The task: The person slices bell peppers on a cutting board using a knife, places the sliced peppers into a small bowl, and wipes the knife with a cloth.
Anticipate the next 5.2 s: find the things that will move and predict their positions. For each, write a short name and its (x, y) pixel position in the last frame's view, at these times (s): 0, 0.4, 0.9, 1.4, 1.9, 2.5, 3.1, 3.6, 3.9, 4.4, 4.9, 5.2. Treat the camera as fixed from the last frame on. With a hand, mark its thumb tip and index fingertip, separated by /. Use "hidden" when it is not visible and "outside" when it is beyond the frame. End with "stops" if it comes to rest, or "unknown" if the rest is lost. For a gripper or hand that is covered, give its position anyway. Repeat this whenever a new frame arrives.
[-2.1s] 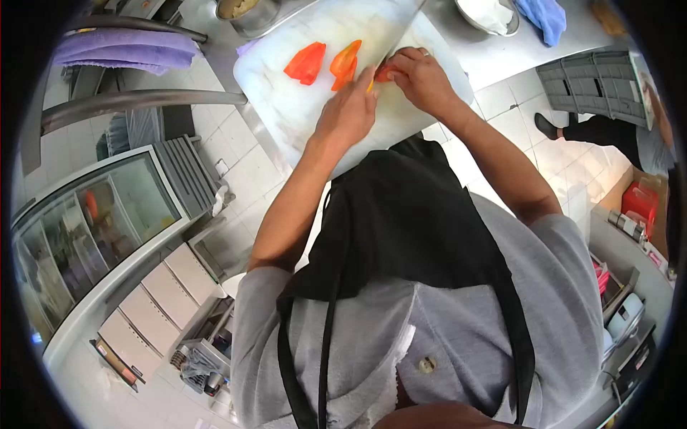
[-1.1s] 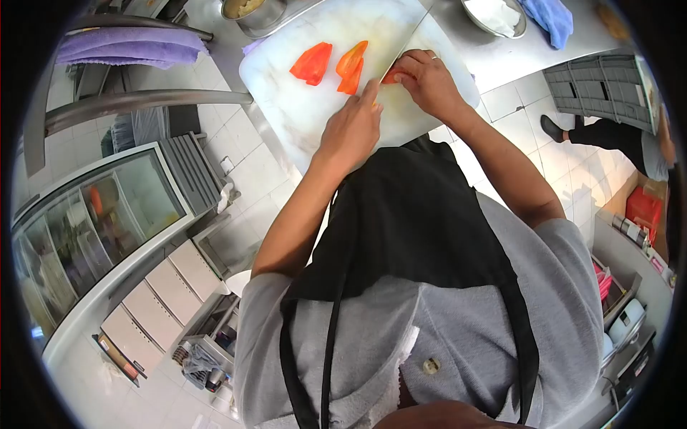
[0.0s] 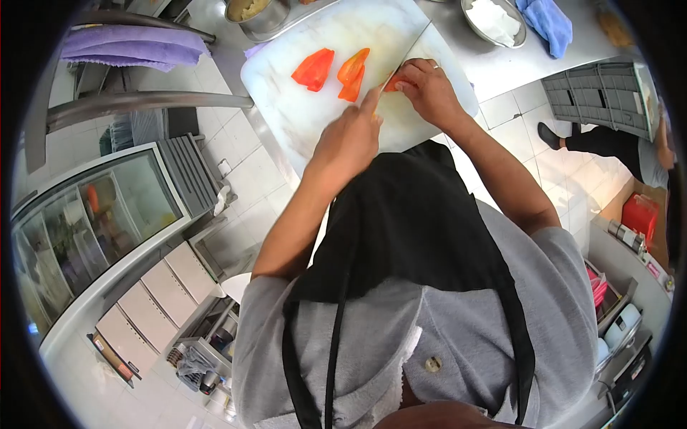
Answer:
yellow-handled kitchen knife: (397, 69) (401, 64) (397, 71) (398, 70) (400, 59) (406, 60) (404, 66) (410, 58) (405, 64) (413, 55) (408, 68) (407, 69)
red-orange bell pepper piece: (394, 84) (394, 85) (394, 85) (394, 84) (397, 84) (398, 82) (398, 81) (400, 82) (399, 79) (409, 76) (402, 78) (401, 78)
left hand: (379, 120)/(370, 96) (383, 120)/(372, 94) (381, 121)/(370, 95) (380, 126)/(371, 99) (388, 100)/(378, 72) (388, 112)/(380, 82) (387, 119)/(379, 90) (393, 110)/(384, 81) (390, 120)/(380, 90) (397, 97)/(391, 69) (390, 121)/(381, 88) (391, 117)/(385, 87)

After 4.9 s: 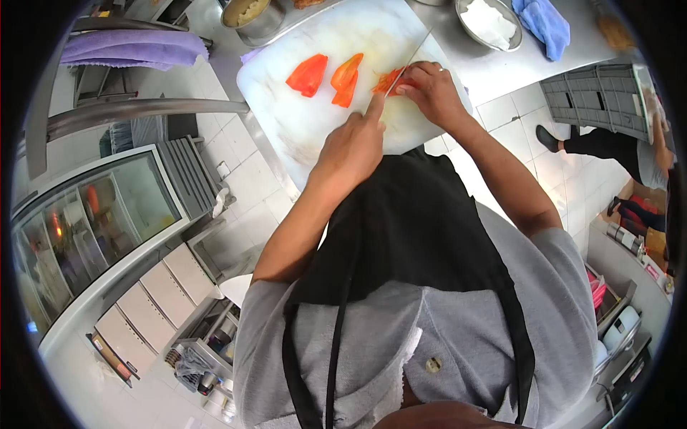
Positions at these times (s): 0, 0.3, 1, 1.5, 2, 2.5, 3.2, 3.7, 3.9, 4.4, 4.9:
yellow-handled kitchen knife: (400, 74) (399, 75) (408, 56) (408, 72) (418, 57) (407, 55) (392, 69) (395, 67) (407, 51) (401, 59) (391, 72)
left hand: (382, 127)/(373, 94) (383, 123)/(377, 93) (394, 94)/(386, 66) (389, 126)/(384, 94) (397, 99)/(392, 72) (397, 93)/(389, 66) (364, 119)/(361, 90) (368, 113)/(366, 87) (387, 83)/(386, 59) (382, 94)/(379, 66) (374, 110)/(369, 79)
right hand: (401, 89)/(405, 80) (402, 90)/(404, 80) (404, 90)/(408, 83) (410, 90)/(410, 79) (409, 88)/(411, 80) (412, 90)/(413, 81) (402, 76)/(399, 71) stops

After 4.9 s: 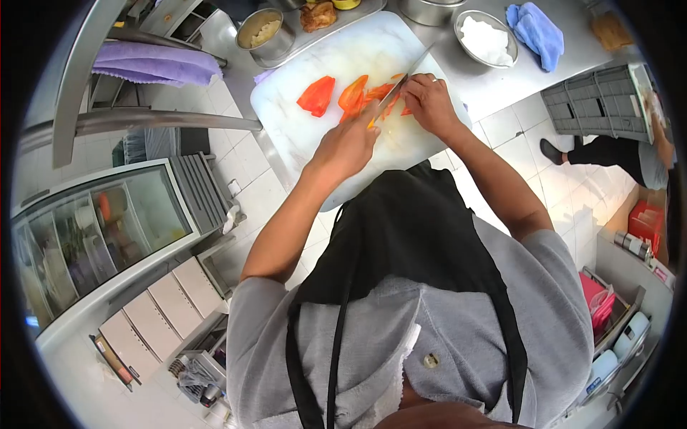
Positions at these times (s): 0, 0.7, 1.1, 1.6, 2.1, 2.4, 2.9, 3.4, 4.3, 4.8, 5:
yellow-handled kitchen knife: (393, 92) (402, 83) (415, 88) (421, 75) (422, 84) (422, 76) (421, 90) (422, 93) (416, 78) (417, 74) (422, 94)
red-orange bell pepper piece: (391, 103) (413, 102) (413, 107) (414, 108) (413, 107) (415, 108) (414, 108) (413, 107) (410, 109) (422, 105) (416, 109)
left hand: (378, 128)/(373, 99) (390, 121)/(382, 94) (402, 136)/(396, 106) (406, 121)/(399, 91) (403, 124)/(398, 94) (407, 116)/(400, 85) (404, 138)/(397, 109) (407, 141)/(401, 110) (406, 116)/(398, 91) (403, 114)/(394, 88) (404, 141)/(395, 113)
right hand: (406, 96)/(404, 93) (419, 93)/(418, 86) (418, 106)/(416, 99) (419, 105)/(418, 98) (420, 107)/(419, 100) (420, 107)/(419, 100) (421, 108)/(421, 103) (422, 108)/(420, 102) (417, 98)/(415, 92) (426, 96)/(425, 91) (425, 109)/(423, 102)

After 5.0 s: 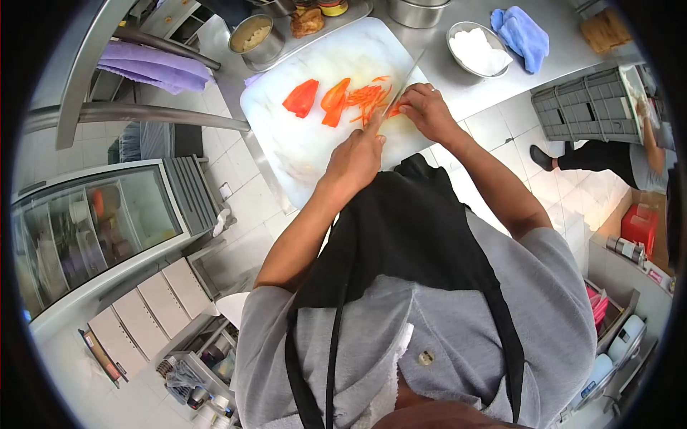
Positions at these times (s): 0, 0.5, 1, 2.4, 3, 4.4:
yellow-handled kitchen knife: (398, 93) (401, 93) (407, 75) (406, 75) (408, 90) (413, 76)
left hand: (381, 138)/(373, 113) (386, 136)/(379, 113) (396, 118)/(387, 93) (397, 112)/(385, 89) (397, 135)/(387, 111) (402, 114)/(395, 93)

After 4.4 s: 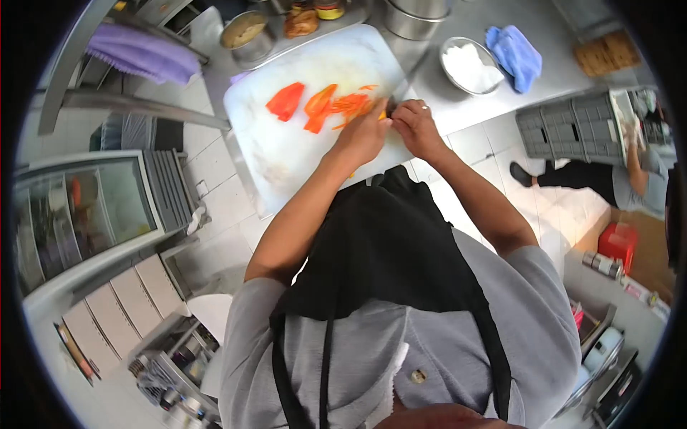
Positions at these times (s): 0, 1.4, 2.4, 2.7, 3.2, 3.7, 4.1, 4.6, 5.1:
yellow-handled kitchen knife: (401, 88) (391, 94) (353, 88) (355, 84) (351, 86) (351, 85) (350, 86) (356, 90) (367, 95)
curved orange bell pepper piece: (320, 100) (311, 134) (366, 108) (372, 110) (376, 91) (371, 92) (366, 94) (372, 113) (367, 114)
flat orange-red bell pepper piece: (316, 122) (319, 142) (362, 117) (362, 116) (383, 115) (372, 86) (367, 90) (373, 109) (368, 110)
left hand: (386, 125)/(381, 103) (375, 141)/(370, 135) (345, 131)/(335, 112) (348, 126)/(335, 105) (346, 127)/(333, 107) (346, 127)/(332, 107) (345, 127)/(332, 107) (347, 133)/(337, 108) (354, 137)/(349, 112)
right hand: (394, 121)/(393, 119) (326, 130)/(307, 126) (373, 121)/(375, 108) (380, 119)/(371, 105) (390, 90)/(388, 82) (379, 94)/(384, 90) (374, 106)/(364, 85) (379, 114)/(376, 100) (374, 111)/(371, 105)

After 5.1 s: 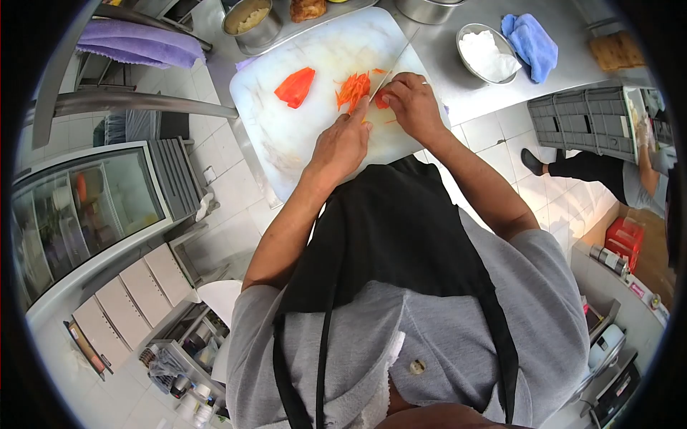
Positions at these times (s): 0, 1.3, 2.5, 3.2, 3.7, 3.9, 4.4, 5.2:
left hand: (369, 126)/(363, 99) (364, 129)/(359, 103) (375, 115)/(367, 86) (369, 134)/(360, 108) (367, 138)/(358, 111) (376, 118)/(368, 89) (368, 141)/(365, 112) (365, 139)/(361, 110)

